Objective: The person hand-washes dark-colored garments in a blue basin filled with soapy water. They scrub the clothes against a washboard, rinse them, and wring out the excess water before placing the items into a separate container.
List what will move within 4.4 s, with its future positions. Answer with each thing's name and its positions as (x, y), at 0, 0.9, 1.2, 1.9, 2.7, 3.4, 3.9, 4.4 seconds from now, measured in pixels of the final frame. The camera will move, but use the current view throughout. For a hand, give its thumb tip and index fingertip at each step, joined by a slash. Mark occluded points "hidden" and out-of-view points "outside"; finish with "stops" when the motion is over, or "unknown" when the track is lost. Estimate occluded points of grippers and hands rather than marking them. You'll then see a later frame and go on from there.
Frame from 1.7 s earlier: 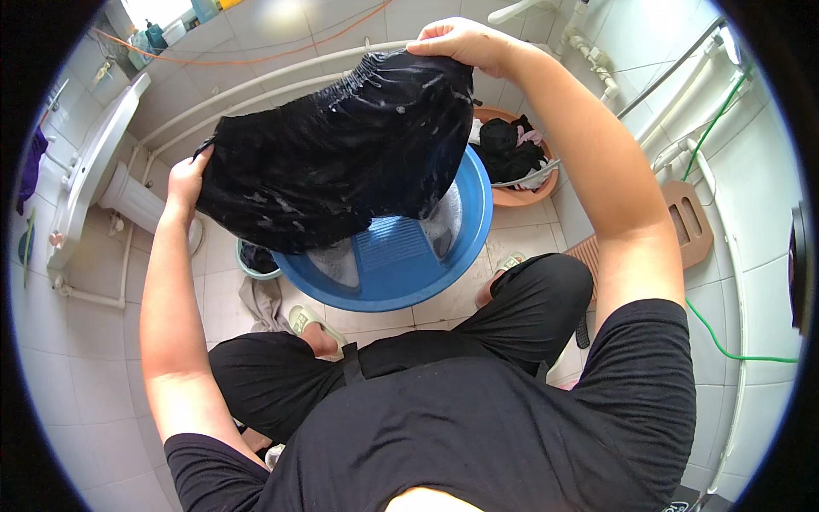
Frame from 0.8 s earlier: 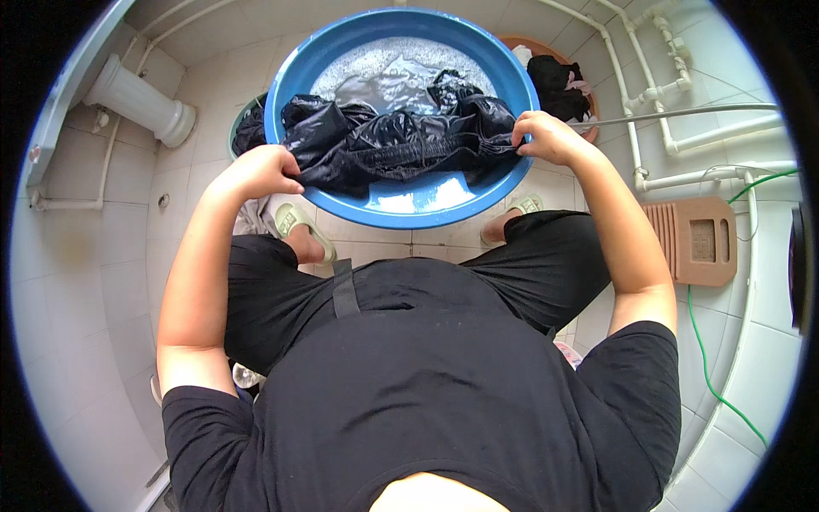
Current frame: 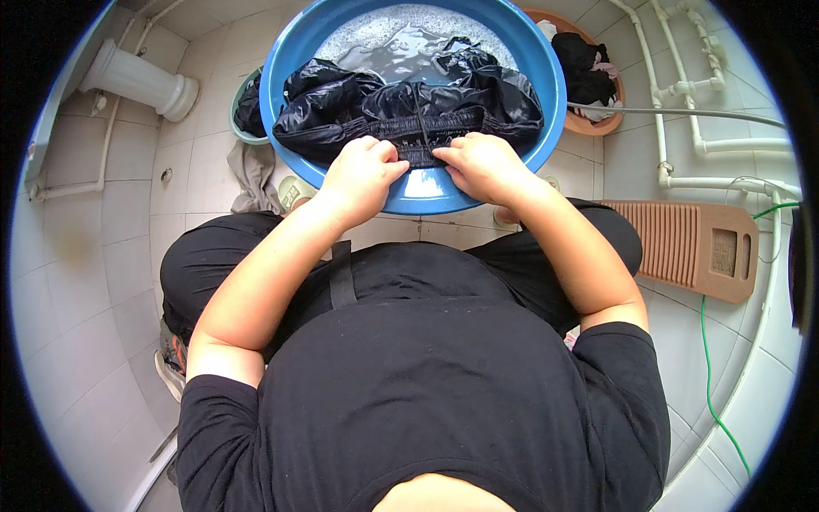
black drawstring shorts: (409, 115) (407, 112) (410, 110) (433, 44) outside (416, 69) (421, 64) (395, 21)
left hand: (388, 178)/(403, 166) (372, 175)/(382, 157) (355, 160)/(346, 118) outside (285, 3)/(270, 2) (354, 98)/(372, 67) (366, 76)/(361, 56) (386, 78)/(371, 28)
right hand: (453, 170)/(441, 157) (465, 159)/(456, 145) (486, 154)/(486, 99) (504, 44)/(509, 15) outside (458, 77)/(445, 64) (461, 79)/(464, 71) outside

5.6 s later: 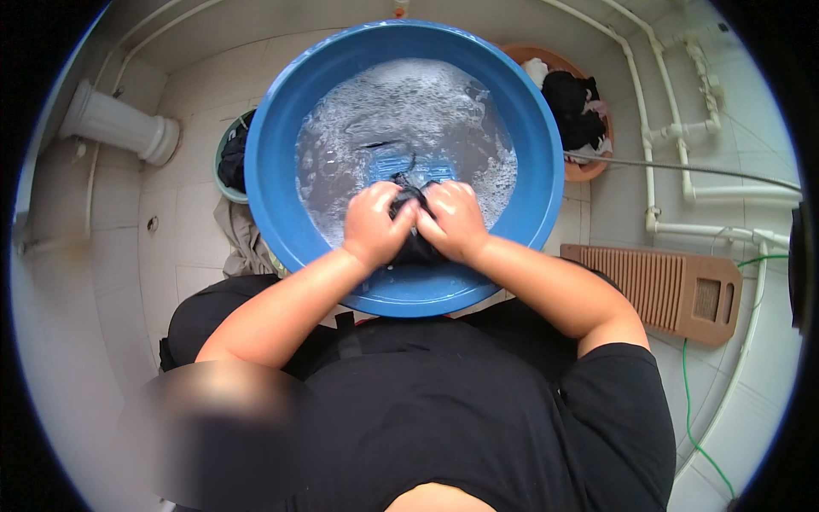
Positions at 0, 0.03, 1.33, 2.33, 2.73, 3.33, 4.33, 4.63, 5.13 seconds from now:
black drawstring shorts: (412, 224) (408, 221) (411, 187) (409, 204) (409, 198) (353, 137) stops
black garment with elastic waistband: (234, 156) (234, 156) (234, 156) (234, 156) (234, 156) (234, 156) (263, 160) (197, 153) (144, 138)
left hand: (416, 202)/(400, 192) (410, 189)/(394, 182) (404, 160)/(389, 151) (408, 187)/(405, 187) (397, 164)/(398, 172) (294, 80)/(294, 77) (248, 178)/(242, 176) (141, 146)/(151, 135) (72, 163)/(74, 136)
right hand: (416, 210)/(428, 203) (413, 199)/(425, 195) (414, 175)/(420, 157) (405, 224)/(415, 204) (407, 207)/(418, 188) (381, 156)/(381, 118) (393, 181)/(386, 140) (389, 172)/(383, 131) (224, 170)/(224, 137)

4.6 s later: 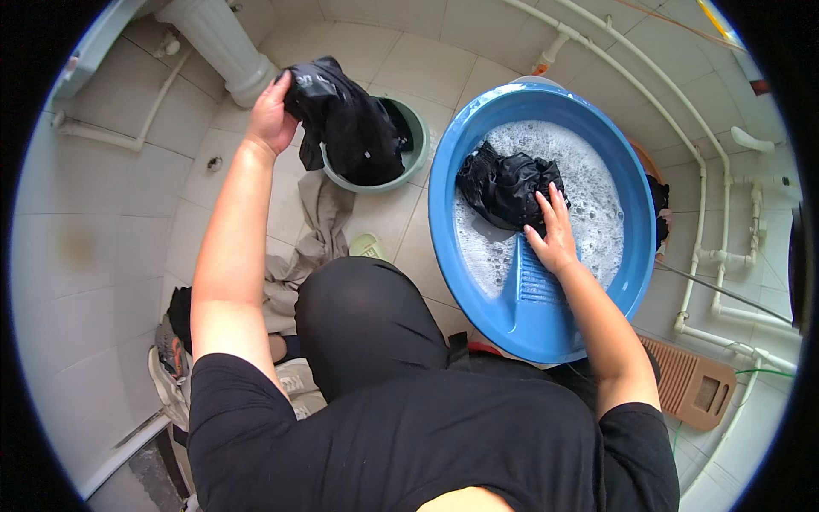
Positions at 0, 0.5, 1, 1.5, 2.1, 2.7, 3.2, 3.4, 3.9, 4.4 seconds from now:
black drawstring shorts: (508, 186) (508, 186) (508, 186) (508, 186) (508, 186) (508, 186) (508, 186) (508, 186) (508, 186) (523, 212)
black garment with elastic waistband: (343, 118) (327, 69) (397, 115) (437, 96) (433, 122) (449, 123) (416, 133) (392, 100) (377, 129) (377, 129)
left hand: (284, 75)/(302, 71) (222, 32)/outside (374, 136)/(357, 110) (402, 139)/(405, 131) (372, 78)/(381, 86) (382, 79)/(386, 82) (393, 62)/(415, 27) (311, 37)/(322, 21) (342, 70)/(348, 63) (471, 189)/(473, 159)
right hand: (529, 228)/(539, 192) (411, 163)/(416, 126) (478, 29)/(459, 31) outside (586, 41)/(568, 36) (588, 56)/(567, 53) (406, 79)/(411, 59) outside (481, 58)/(480, 34) (532, 237)/(535, 222)

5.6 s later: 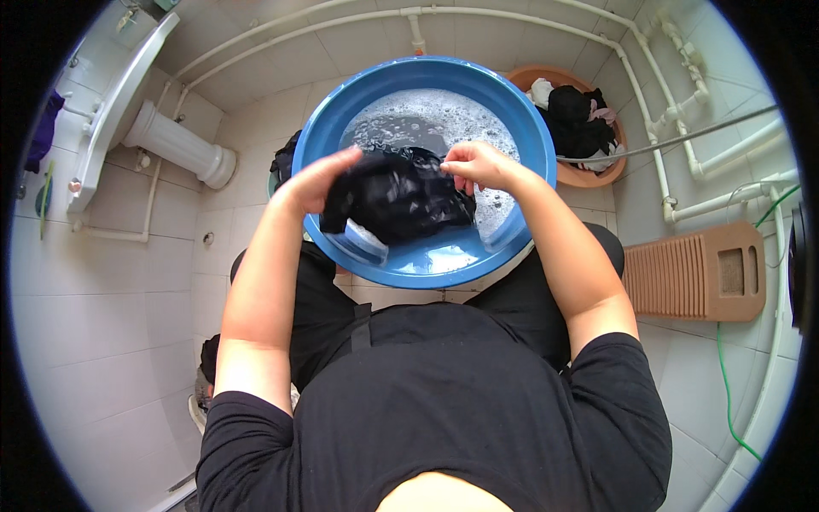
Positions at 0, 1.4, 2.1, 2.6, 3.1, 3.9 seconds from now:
black drawstring shorts: (399, 195) (371, 160) (393, 168) (393, 157) stops
left hand: (357, 146)/(376, 165) (361, 139)/(371, 147) (374, 150)/(391, 149) (349, 147)/(373, 151) (369, 147)/(385, 148) (357, 156)/(357, 158)
right hand: (443, 166)/(447, 171) (368, 172)/(360, 153) (390, 126)/(405, 132) (413, 134)/(423, 133) (368, 150)/(380, 156) (429, 141)/(435, 135)

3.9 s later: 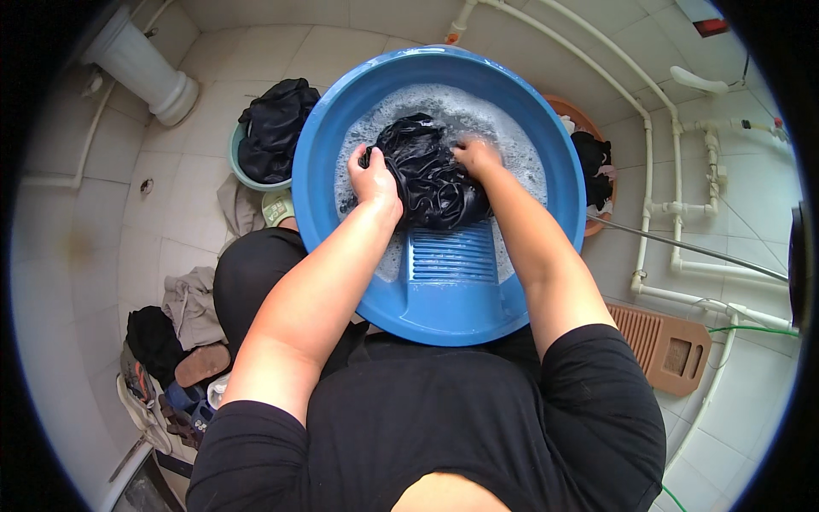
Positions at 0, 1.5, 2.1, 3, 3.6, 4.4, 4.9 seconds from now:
black drawstring shorts: (429, 177) (429, 172) (450, 183) (456, 201) (459, 205) (425, 173) (488, 177)
left hand: (374, 147)/(368, 146) (377, 138)/(369, 139) (409, 149)/(425, 152) (441, 225)/(435, 201) (401, 234)/(412, 199) (401, 153)/(401, 137) (376, 130)/(403, 115)
right hand: (452, 149)/(457, 142) (444, 144)/(458, 129) (411, 164)/(419, 164) (489, 209)/(485, 207) (529, 177)/(532, 172) (504, 217)/(503, 203) (637, 174)/(614, 162)

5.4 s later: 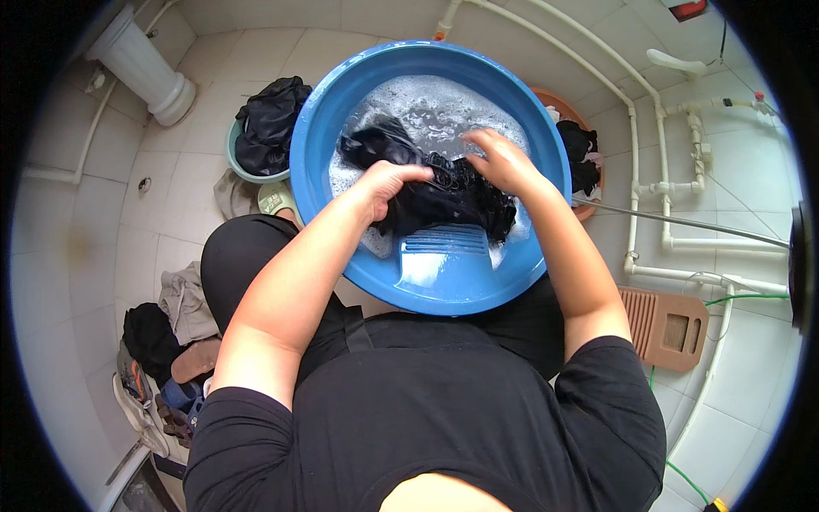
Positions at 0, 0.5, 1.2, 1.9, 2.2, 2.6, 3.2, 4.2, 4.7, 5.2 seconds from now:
black drawstring shorts: (438, 192) (419, 176) (455, 176) (438, 173) (422, 167) (455, 173) (436, 167) (458, 173) (451, 180) (471, 163)
left hand: (428, 175)/(432, 175) (397, 157)/(404, 162) (386, 135)/(396, 140) (404, 144)/(397, 143) (382, 131)/(391, 129) (392, 144)/(405, 145) (405, 136)/(416, 137) (403, 153)/(418, 160) (420, 224)/(433, 182) (423, 163)/(436, 166)
right hand: (471, 161)/(466, 141) (421, 128)/(426, 119) (377, 175)/(397, 173) (440, 104)/(450, 111) (422, 126)/(432, 119) (379, 162)/(392, 168) (469, 101)/(470, 116) (387, 181)/(393, 189) (468, 210)/(474, 193) (542, 116)/(530, 114)

